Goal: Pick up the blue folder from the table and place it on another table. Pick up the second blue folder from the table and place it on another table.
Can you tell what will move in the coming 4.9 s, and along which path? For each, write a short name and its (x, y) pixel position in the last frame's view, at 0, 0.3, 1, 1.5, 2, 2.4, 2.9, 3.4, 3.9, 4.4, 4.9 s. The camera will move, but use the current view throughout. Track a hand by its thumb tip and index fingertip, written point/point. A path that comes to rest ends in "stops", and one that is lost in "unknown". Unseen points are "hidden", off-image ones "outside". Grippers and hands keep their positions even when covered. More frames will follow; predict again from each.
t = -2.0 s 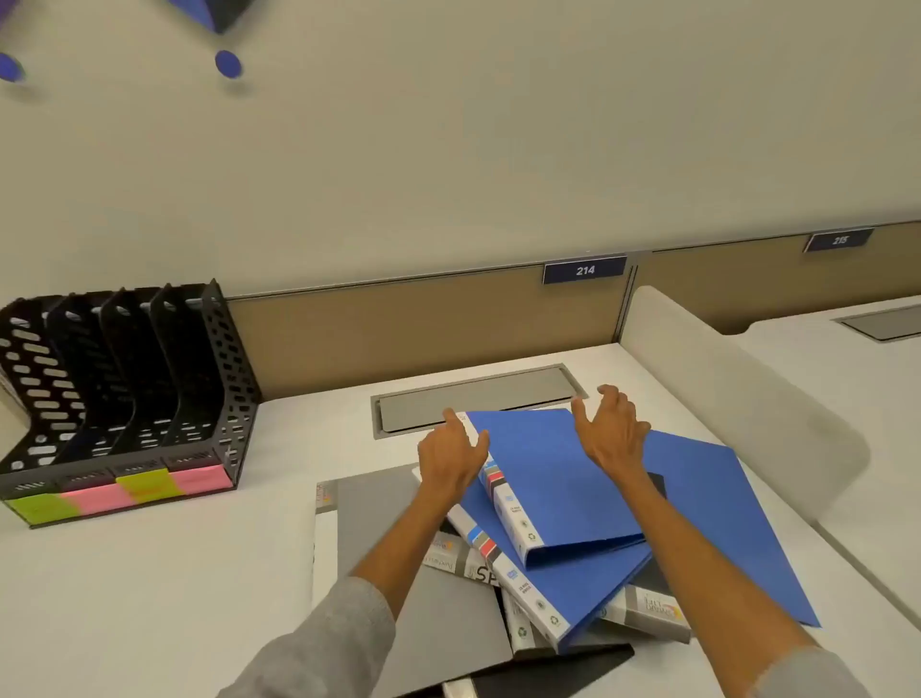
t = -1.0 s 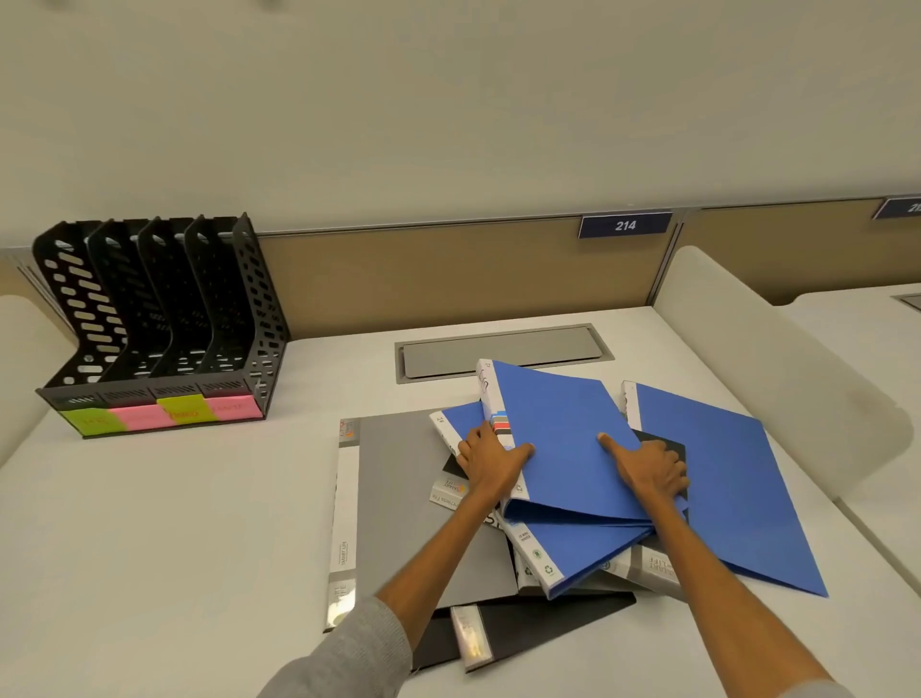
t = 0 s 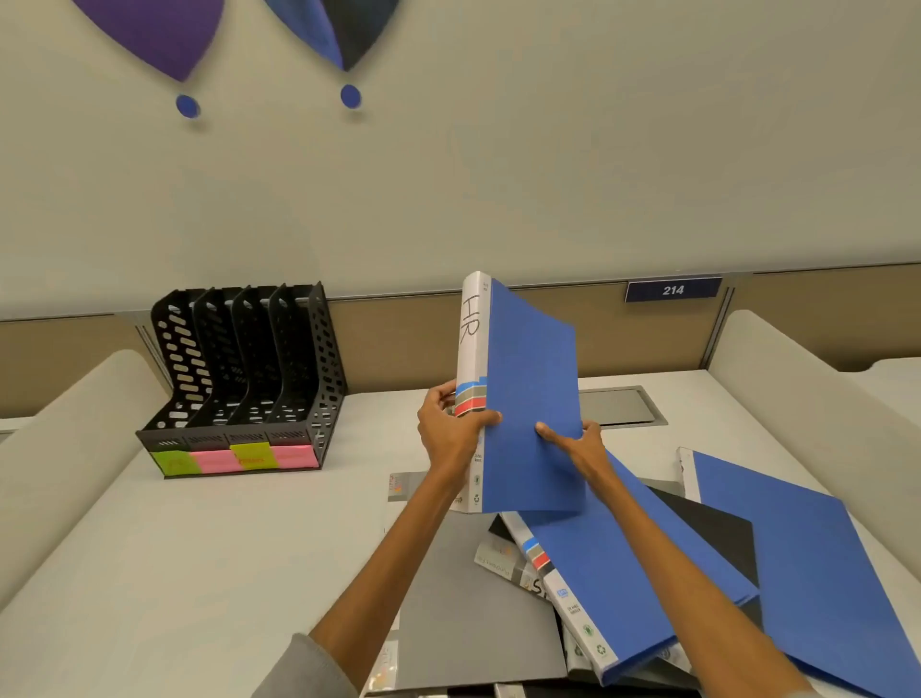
blue HR folder: (524, 400) (506, 363) (347, 415) (203, 512) (144, 589) (142, 590) (136, 590) (103, 593) stops
blue HR folder: (619, 561) (619, 561) (619, 561) (619, 561) (619, 561) (619, 561) (619, 561) (619, 561) (619, 561) (550, 540) (579, 540)
left hand: (496, 406)/(458, 389) (494, 375)/(450, 354) (277, 429)/(245, 419) (77, 536)/(65, 536) outside outside (19, 614)/(33, 599) (182, 548)/(194, 549) (383, 498)/(384, 514) (524, 512)/(503, 525) (529, 506)/(503, 503)
right hand: (536, 430)/(571, 427) (519, 393)/(533, 393) (359, 439)/(389, 432) (189, 528)/(248, 505) (94, 612)/(172, 572) (71, 631)/(170, 568) (102, 610)/(167, 568) (247, 553)/(265, 542) (459, 485)/(460, 485) (599, 509)/(633, 500) (622, 522)/(681, 515)

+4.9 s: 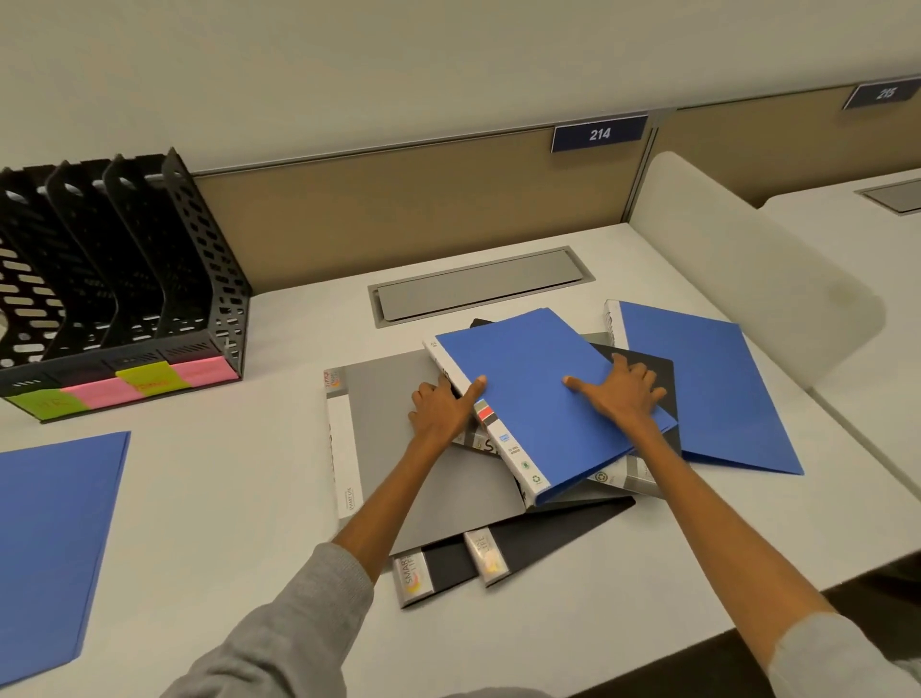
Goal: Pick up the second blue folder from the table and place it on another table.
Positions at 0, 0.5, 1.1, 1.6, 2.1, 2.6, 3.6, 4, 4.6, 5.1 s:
blue HR folder: (547, 399) (538, 409) (516, 367) (483, 332) (463, 323) (396, 336) (98, 498) (71, 533) (75, 536) (30, 554)
left hand: (481, 379)/(454, 382) (463, 380)/(446, 393) (456, 352)/(451, 342) (460, 275)/(443, 266) (438, 258)/(418, 248) (309, 310)/(312, 310) outside outside outside outside/(16, 525)
right hand: (568, 378)/(618, 363) (566, 386)/(603, 389) (541, 366)/(564, 385) (483, 339)/(501, 359) (460, 336)/(475, 359) (417, 334)/(439, 356) (68, 506)/(126, 483) (39, 557)/(81, 554) (46, 565)/(88, 526) (114, 513)/(137, 490)

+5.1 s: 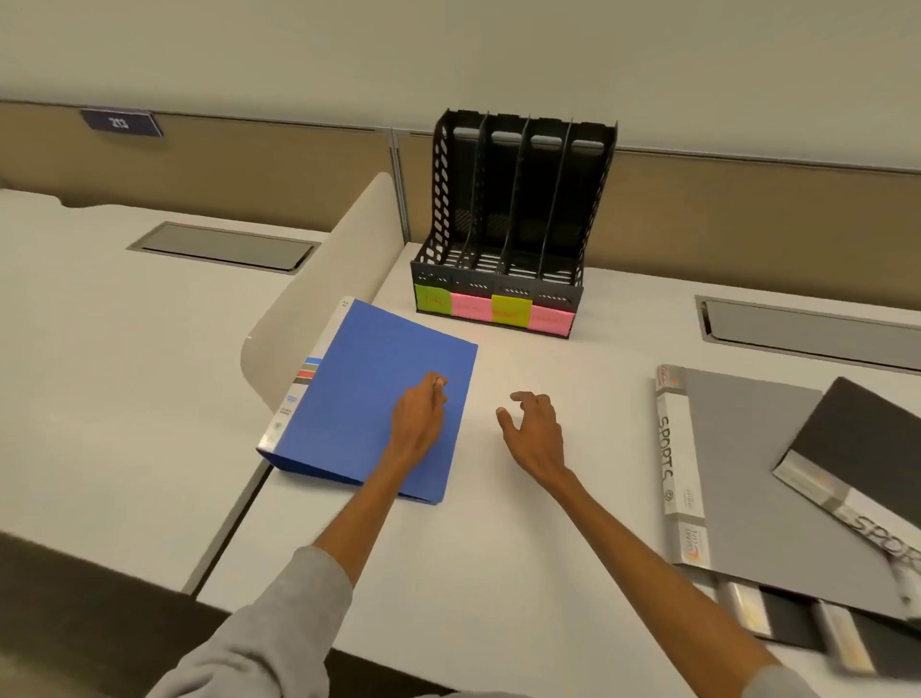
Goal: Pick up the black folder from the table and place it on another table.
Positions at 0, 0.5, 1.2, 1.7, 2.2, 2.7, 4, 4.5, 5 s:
black SPORTS folder: (863, 475) (863, 475) outside outside outside outside outside (817, 382) (587, 396)
left hand: (434, 382)/(442, 385) (606, 395)/(610, 401) (857, 508)/(790, 456) (850, 480)/(807, 443) (881, 489)/(844, 463) outside/(891, 511) outside (763, 343)/(750, 322) (521, 372)/(515, 367)
right hand: (503, 410)/(513, 400) (681, 417)/(682, 408) outside outside outside outside outside (805, 396)/(778, 426) (632, 402)/(654, 420)

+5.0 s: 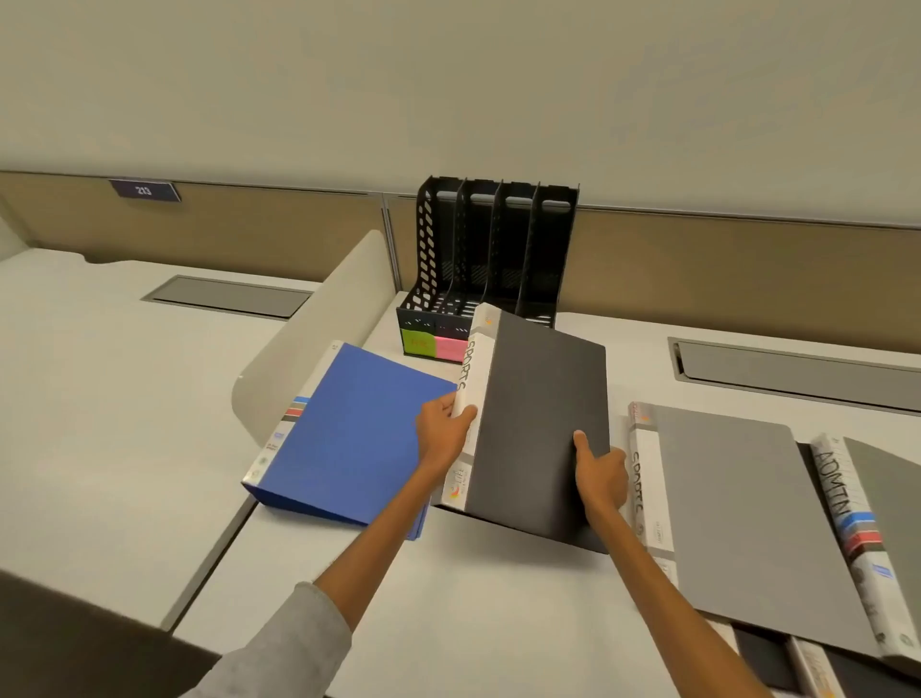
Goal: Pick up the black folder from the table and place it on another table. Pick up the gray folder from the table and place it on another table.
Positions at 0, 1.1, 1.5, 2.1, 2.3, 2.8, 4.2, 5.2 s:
black SPORTS folder: (532, 427) (469, 462) stops
gray SPORTS folder: (741, 518) (741, 518) (741, 518) (714, 514) (714, 517) (718, 486) (794, 366) (600, 405)
left hand: (473, 406)/(469, 402) (420, 460)/(407, 431) (502, 454)/(497, 441) (663, 509)/(626, 488) (675, 524)/(634, 502) (666, 480)/(643, 461) (829, 380)/(791, 324) (547, 421)/(551, 398)
right hand: (580, 433)/(606, 452) (490, 483)/(530, 461) (569, 457)/(587, 447) (738, 515)/(801, 516) (747, 523)/(818, 533) (741, 495)/(813, 502) (789, 395)/(777, 415) (624, 424)/(671, 430)

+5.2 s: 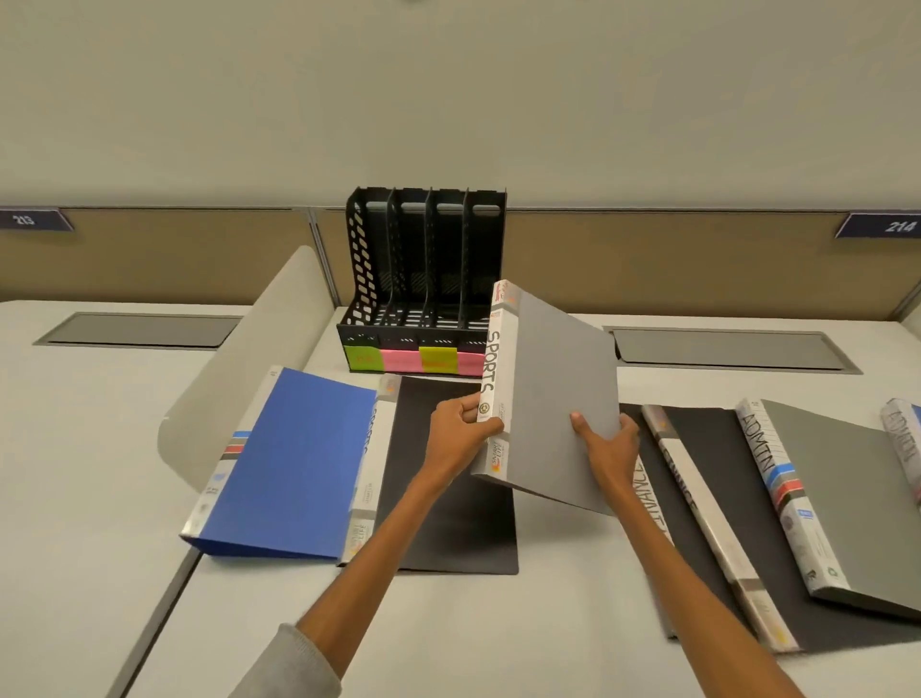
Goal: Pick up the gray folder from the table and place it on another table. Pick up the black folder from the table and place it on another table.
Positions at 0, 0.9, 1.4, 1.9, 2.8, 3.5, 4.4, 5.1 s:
gray SPORTS folder: (550, 400) (437, 466) (431, 466) (412, 465) stops
black FINANCE folder: (676, 525) (676, 525) (676, 525) (676, 525) (673, 512) (696, 505) (745, 426) (809, 349)
left hand: (503, 423)/(503, 400) (384, 480)/(357, 460) (380, 486)/(349, 465) (440, 478)/(432, 450) (690, 517)/(631, 485) (695, 508)/(641, 474) (728, 409)/(692, 380) (861, 337)/(811, 296)
right hand: (574, 415)/(617, 414) (455, 487)/(493, 459) (456, 484)/(486, 458) (505, 476)/(531, 457) (698, 498)/(721, 481) (719, 491)/(738, 474) (734, 452)/(746, 445) (753, 398)/(729, 412)

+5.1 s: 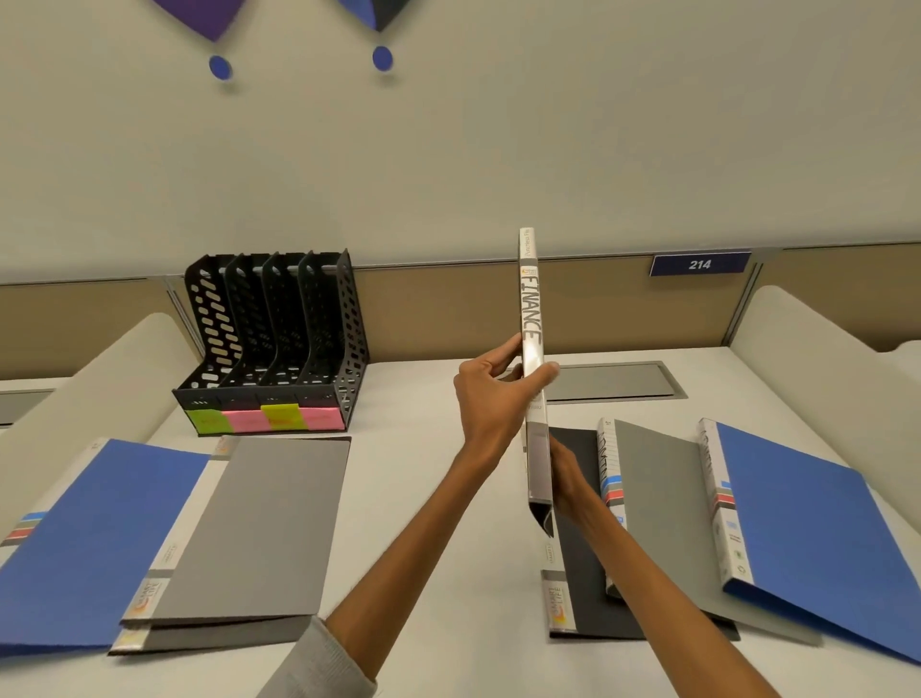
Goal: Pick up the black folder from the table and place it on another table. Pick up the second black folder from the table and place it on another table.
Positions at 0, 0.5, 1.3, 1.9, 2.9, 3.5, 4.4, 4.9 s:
black FINANCE folder: (537, 381) (569, 382) (544, 396) (467, 438) (352, 515) (344, 525) (350, 530) (350, 530)
left hand: (553, 369)/(522, 334) (590, 384)/(560, 344) (559, 394)/(532, 355) (438, 428)/(427, 402) (307, 548)/(288, 510) (293, 557)/(293, 520) (485, 529)/(483, 505) (559, 525)/(545, 518)

